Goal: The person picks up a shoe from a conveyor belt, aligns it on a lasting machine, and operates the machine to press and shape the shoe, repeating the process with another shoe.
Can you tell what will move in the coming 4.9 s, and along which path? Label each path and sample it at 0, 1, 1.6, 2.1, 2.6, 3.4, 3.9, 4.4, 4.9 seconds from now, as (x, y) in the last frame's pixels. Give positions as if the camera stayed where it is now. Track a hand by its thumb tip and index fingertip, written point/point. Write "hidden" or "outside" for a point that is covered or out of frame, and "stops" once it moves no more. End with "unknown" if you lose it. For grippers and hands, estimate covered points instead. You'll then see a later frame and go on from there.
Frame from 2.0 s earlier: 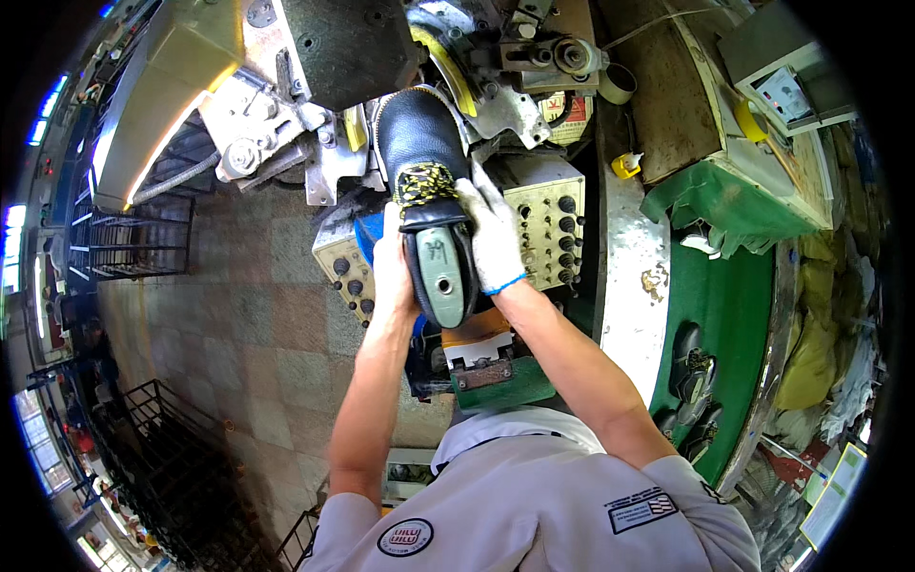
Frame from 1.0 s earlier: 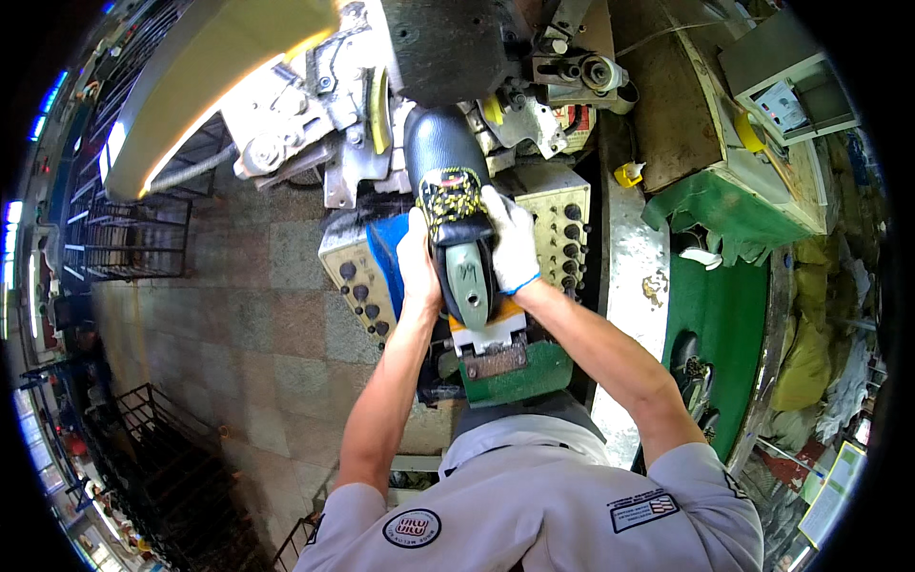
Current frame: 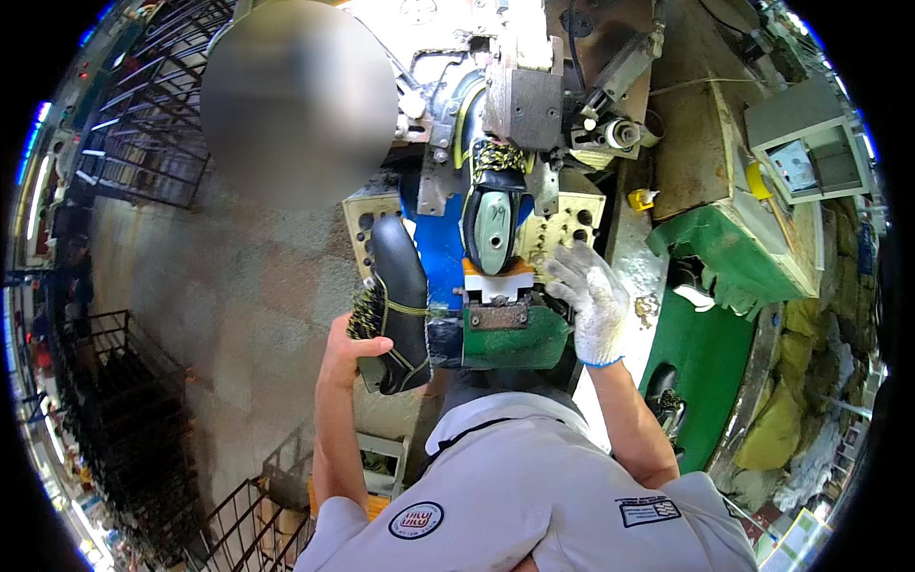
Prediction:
black shoe with yellow laces on a last: (392, 307) (617, 345) (656, 405) stops
black shoe with yellow laces on a last: (691, 290) (691, 290) (691, 290) (690, 290) (556, 234) (489, 176) stops
left hand: (394, 345)/(398, 310) (689, 304)/(677, 300) (603, 311)/(594, 302) (586, 292)/(575, 282) (520, 193)/(509, 180) (453, 168)/(481, 171) (449, 168)/(475, 176) (452, 172)/(475, 180) (453, 172)/(483, 178)
right hand: (597, 266)/(576, 243) (697, 335)/(684, 299) (683, 324)/(684, 340) (690, 310)/(679, 292) (588, 233)/(561, 222) (525, 159)/(506, 158) (520, 157)/(516, 146) (517, 169)/(498, 177) (521, 165)/(502, 176)

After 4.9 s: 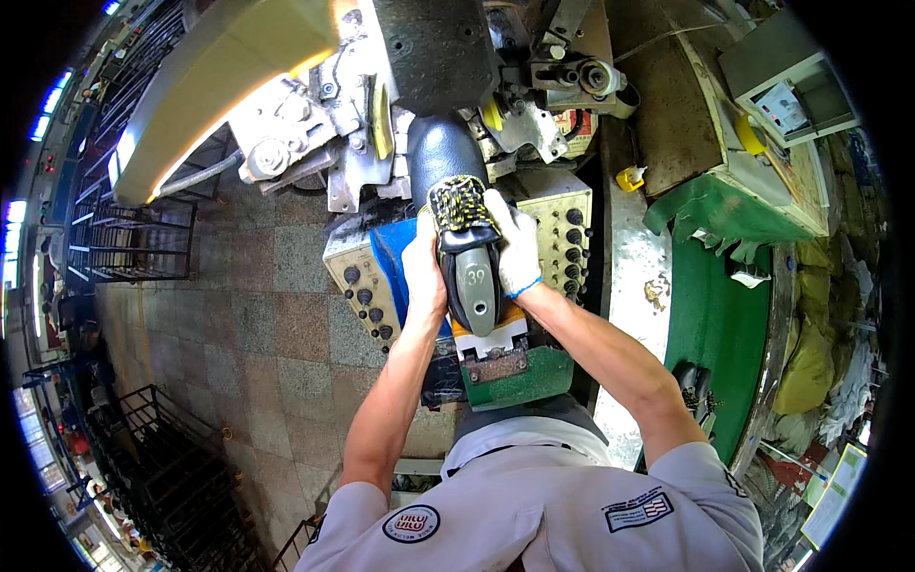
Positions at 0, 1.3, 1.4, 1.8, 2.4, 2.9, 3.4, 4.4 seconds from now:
black shoe with yellow laces on a last: hidden (493, 362) (551, 353) (663, 347) (708, 349) (683, 340) stops
black shoe with yellow laces on a last: (748, 276) (748, 276) (748, 276) (748, 276) (748, 276) (748, 276) (753, 289) (502, 261)
left hand: (420, 219)/(454, 215) (498, 429)/(436, 390) (518, 387)/(492, 345) (701, 300)/(676, 282) (738, 314)/(729, 313) (654, 311)/(642, 306) (603, 337)/(596, 340) (439, 215)/(434, 204)
right hand: (491, 197)/(473, 210) (527, 346)/(501, 289) (587, 322)/(554, 278) (674, 347)/(693, 280) (731, 344)/(734, 306) (729, 288)/(731, 304) (748, 301)/(741, 292) (540, 242)/(514, 226)

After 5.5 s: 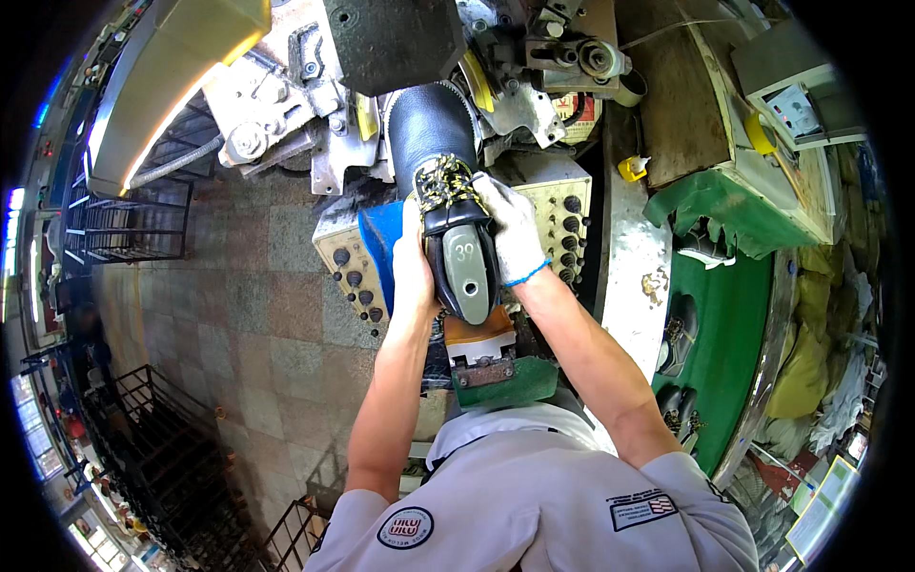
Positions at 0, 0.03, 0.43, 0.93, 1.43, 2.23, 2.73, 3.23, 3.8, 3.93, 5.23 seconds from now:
black shoe with yellow laces on a last: hidden hidden hidden hidden (443, 291) (390, 406) (638, 308) (675, 355) stops
black shoe with yellow laces on a last: (446, 200) (446, 201) (445, 203) (446, 208) (443, 228) (443, 228) (443, 228) (435, 223) (523, 331) (523, 331) hidden
black shoe with yellow laces on a last: (705, 249) (705, 249) (705, 249) (705, 249) (705, 249) (705, 249) (705, 249) (705, 249) (699, 266) (702, 267) (438, 205)
left hand: (406, 204)/(439, 201) (406, 205)/(441, 200) (403, 205)/(441, 199) (410, 207)/(448, 202) (459, 317)/(431, 305) (407, 456)/(375, 379) (658, 322)/(640, 280) (402, 204)/(354, 179) (358, 342)/(342, 332) (430, 289)/(421, 284) (402, 208)/(430, 203)
right hand: (482, 177)/(462, 178) (481, 178)/(462, 179) (478, 184)/(458, 194) (481, 183)/(462, 199) (621, 279)/(603, 262) (483, 468)/(483, 351) (616, 378)/(670, 322) (689, 385)/(669, 374) (694, 264)/(692, 263) (697, 281)/(689, 264) (475, 181)/(456, 179)

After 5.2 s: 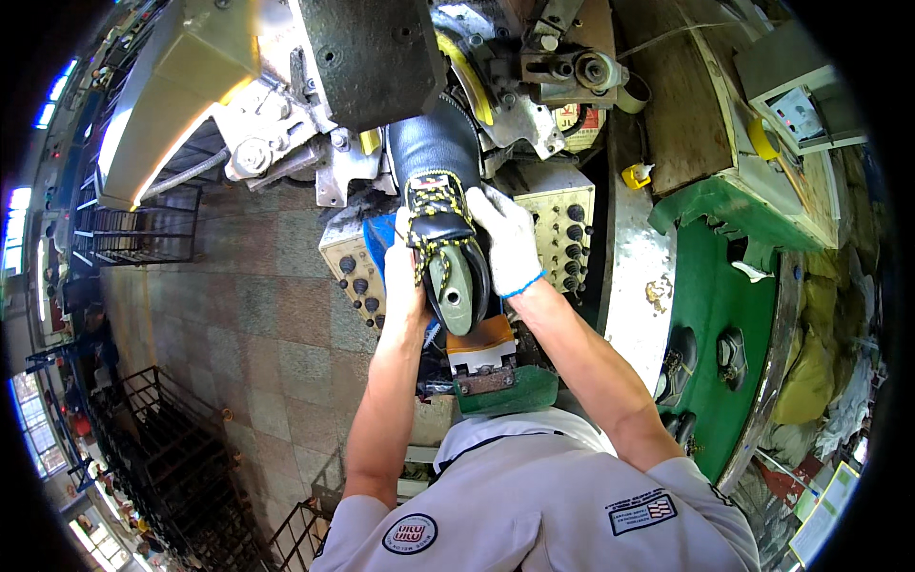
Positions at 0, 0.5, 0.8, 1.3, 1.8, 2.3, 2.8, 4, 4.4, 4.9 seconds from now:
black shoe with yellow laces on a last: hidden hidden hidden hidden (469, 306) (437, 313) (473, 347) (671, 387) stops
black shoe with yellow laces on a last: (440, 214) (442, 209) (443, 214) (447, 214) (459, 227) (459, 227) (459, 227) hidden hidden hidden
black shoe with yellow laces on a last: (751, 270) (751, 270) (751, 270) (751, 270) (751, 270) (751, 270) (751, 270) (751, 270) (745, 285) (663, 297)
left hand: (405, 218)/(433, 213) (406, 209)/(438, 206) (421, 219)/(438, 209) (406, 217)/(439, 213) (471, 330)/(447, 303) (445, 358)/(418, 348) (443, 443)/(405, 403) (577, 350)/(571, 342) (571, 380)/(555, 375) (637, 261)/(623, 242)
right hand: (476, 191)/(458, 189) (477, 189)/(459, 190) (473, 196)/(460, 200) (482, 195)/(472, 192) (606, 292)/(601, 273) (577, 323)/(579, 282) (491, 367)/(457, 288) (724, 308)/(726, 319) (741, 279)/(740, 283) (680, 310)/(655, 287)

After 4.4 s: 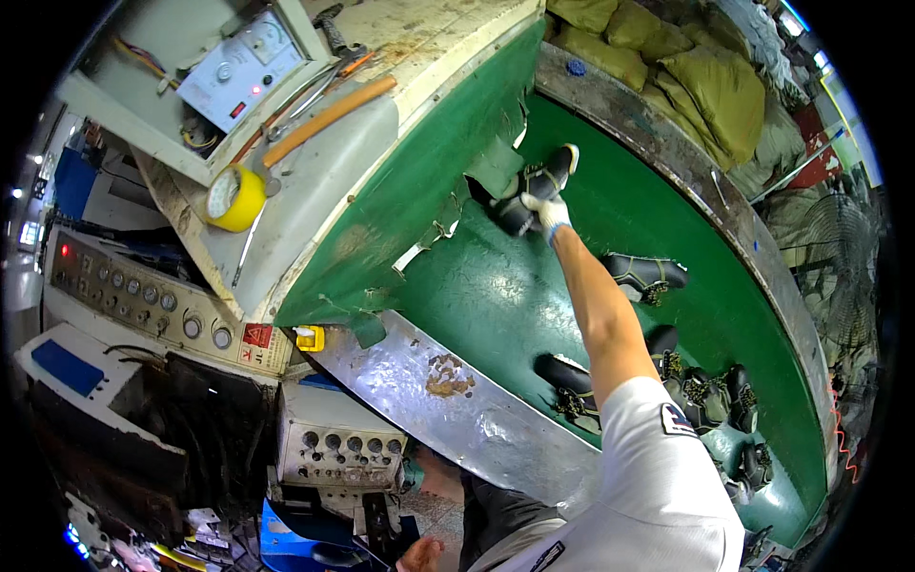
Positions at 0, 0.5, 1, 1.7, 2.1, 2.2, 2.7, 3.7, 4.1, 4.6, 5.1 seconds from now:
black shoe with yellow laces on a last: hidden hidden hidden hidden hidden hidden hidden (340, 534) (345, 513) outside outside
black shoe with yellow laces on a last: (536, 190) (344, 507) outside outside outside outside outside outside stops
left hand: (423, 550)/(427, 539) (295, 515)/(291, 496) (242, 567)/(238, 557) (240, 571)/(241, 552) (242, 565)/(243, 549) (242, 565)/(244, 549) (246, 559)/(247, 542) (337, 550)/(330, 550) (359, 524)/(346, 530) outside outside
right hand: (524, 197)/(535, 190) (379, 486)/(357, 474) (260, 560)/(255, 541) (239, 551)/(235, 529) (234, 548)/(225, 520) (233, 546)/(226, 518) (241, 538)/(250, 531) (312, 511)/(305, 492) (314, 522)/(315, 496) outside/(276, 551) outside

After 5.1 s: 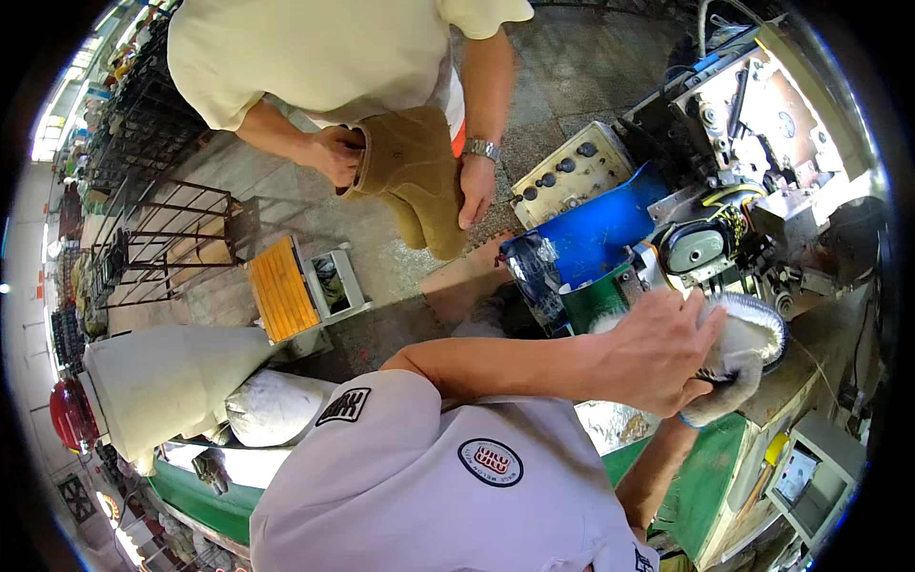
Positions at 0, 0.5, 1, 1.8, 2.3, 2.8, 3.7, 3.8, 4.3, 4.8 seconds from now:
black shoe with yellow laces on a last: (729, 340) (638, 434) hidden hidden hidden hidden (559, 486) stops
black shoe with yellow laces on a last: hidden hidden (665, 456) (665, 456) (665, 456) (665, 456) (665, 456) (665, 456) (656, 458) (689, 363)
left hand: (695, 368)/(713, 295) (694, 430)/(687, 394) (634, 408)/(628, 393) (626, 308)/(639, 291) (632, 306)/(645, 285) (634, 319)/(639, 299) (632, 302)/(641, 279) (628, 292)/(634, 269) (626, 281)/(630, 258) (720, 324)/(713, 316)
right hand: (746, 364)/(740, 327) (698, 427)/(689, 405) (613, 476)/(607, 483) unknown

